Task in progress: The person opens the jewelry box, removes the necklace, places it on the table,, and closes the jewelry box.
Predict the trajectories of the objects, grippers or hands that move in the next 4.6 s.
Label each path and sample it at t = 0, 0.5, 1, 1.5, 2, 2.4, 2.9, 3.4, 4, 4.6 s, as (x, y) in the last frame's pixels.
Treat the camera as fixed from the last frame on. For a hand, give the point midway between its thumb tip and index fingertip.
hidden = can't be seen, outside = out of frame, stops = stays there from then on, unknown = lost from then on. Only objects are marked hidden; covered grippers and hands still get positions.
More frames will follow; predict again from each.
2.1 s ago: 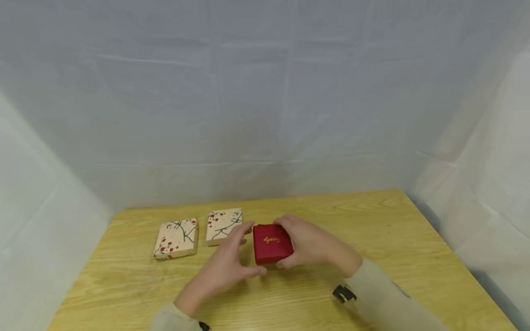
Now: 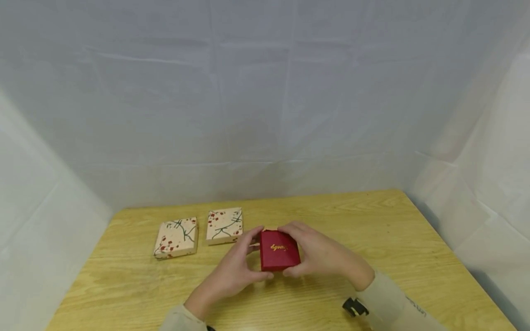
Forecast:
red jewelry box cover with gold lettering: (279, 249) (279, 251) (278, 251) (278, 251) (278, 252) (278, 252) (278, 252) (282, 249) (305, 237) (343, 239)
left hand: (262, 246) (263, 248) (261, 247) (261, 248) (262, 248) (261, 248) (260, 249) (259, 250) (253, 251) (251, 252)
right hand: (273, 247) (271, 249) (271, 248) (270, 250) (270, 250) (270, 250) (270, 250) (274, 247) (296, 235) (333, 234)

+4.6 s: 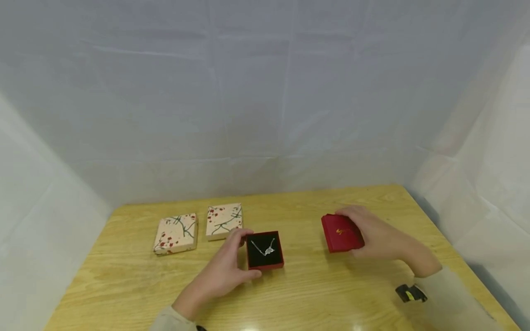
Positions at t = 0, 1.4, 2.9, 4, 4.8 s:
red jewelry box cover with gold lettering: (342, 234) (384, 249) hidden (388, 249) (388, 249)
red jewelry box tray: (265, 251) (265, 253) (272, 260) (277, 270) (277, 274)
black foam insert: (265, 249) (264, 252) (270, 259) (275, 269) (275, 269)
silver pendant necklace: (267, 250) (265, 254) (272, 260) (278, 270) (277, 271)
left hand: (251, 248) (250, 250) (257, 258) (262, 270) (262, 272)
right hand: (332, 229) (375, 248) (334, 240) (284, 257) (280, 260)

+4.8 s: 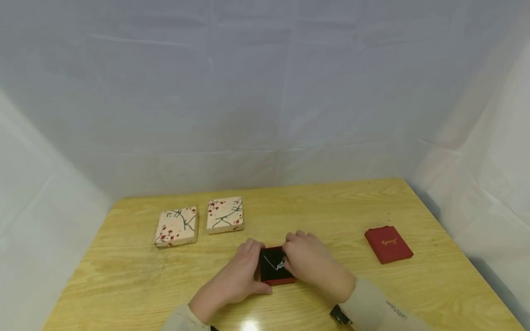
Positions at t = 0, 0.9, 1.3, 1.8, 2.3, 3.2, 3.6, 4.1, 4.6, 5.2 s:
black foam insert: (275, 264) (275, 264) (275, 264) (277, 264) (277, 263) (277, 256) (277, 255) (274, 252) (275, 250) (273, 246)
silver pendant necklace: (277, 265) (277, 265) (277, 265) (280, 267) (280, 269) (280, 261) (280, 259) (278, 255) (278, 254) (276, 249)
left hand: (263, 265) (263, 265) (263, 265) (263, 266) (262, 266) (263, 267) (259, 249) (257, 242) stops
right hand: (281, 254) (281, 252) (282, 253) (280, 255) (280, 254) (283, 245) (282, 243) (281, 239) (281, 236) (276, 243)

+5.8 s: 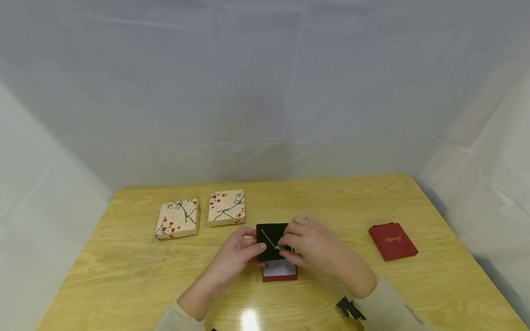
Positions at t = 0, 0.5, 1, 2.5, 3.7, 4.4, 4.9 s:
black foam insert: (273, 242) (274, 243) (277, 246) (283, 254) (279, 252) (278, 249) (277, 248)
silver pendant necklace: (276, 246) (274, 243) (274, 237) (270, 224) (285, 225) (293, 221) (299, 220)
right hand: (273, 246) (275, 243) (272, 233) (258, 216) (275, 213) (290, 207) (296, 206)

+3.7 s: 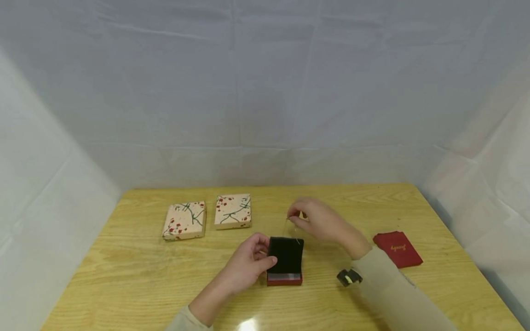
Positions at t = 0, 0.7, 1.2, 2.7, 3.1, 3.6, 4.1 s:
silver pendant necklace: (291, 229) (299, 225) (304, 225) (312, 220) (317, 215) (337, 206) (330, 198)
right hand: (281, 217) (296, 212) (302, 211) (312, 201) (320, 192) (333, 185) (327, 174)

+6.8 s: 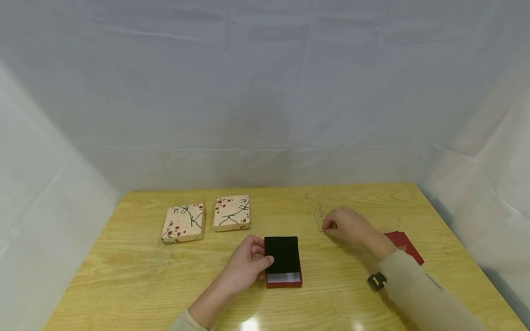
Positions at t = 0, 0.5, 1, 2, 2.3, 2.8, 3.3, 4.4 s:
black foam insert: (282, 255) (282, 255) (282, 253) (283, 252) (288, 254) (293, 259) (296, 263) (287, 265)
left hand: (263, 248) (264, 249) (265, 248) (264, 242) (265, 245) (267, 258) (267, 263) (268, 262)
right hand: (315, 230) (316, 229) (303, 228) (283, 248) (287, 250) (291, 254) (292, 256) (290, 267)

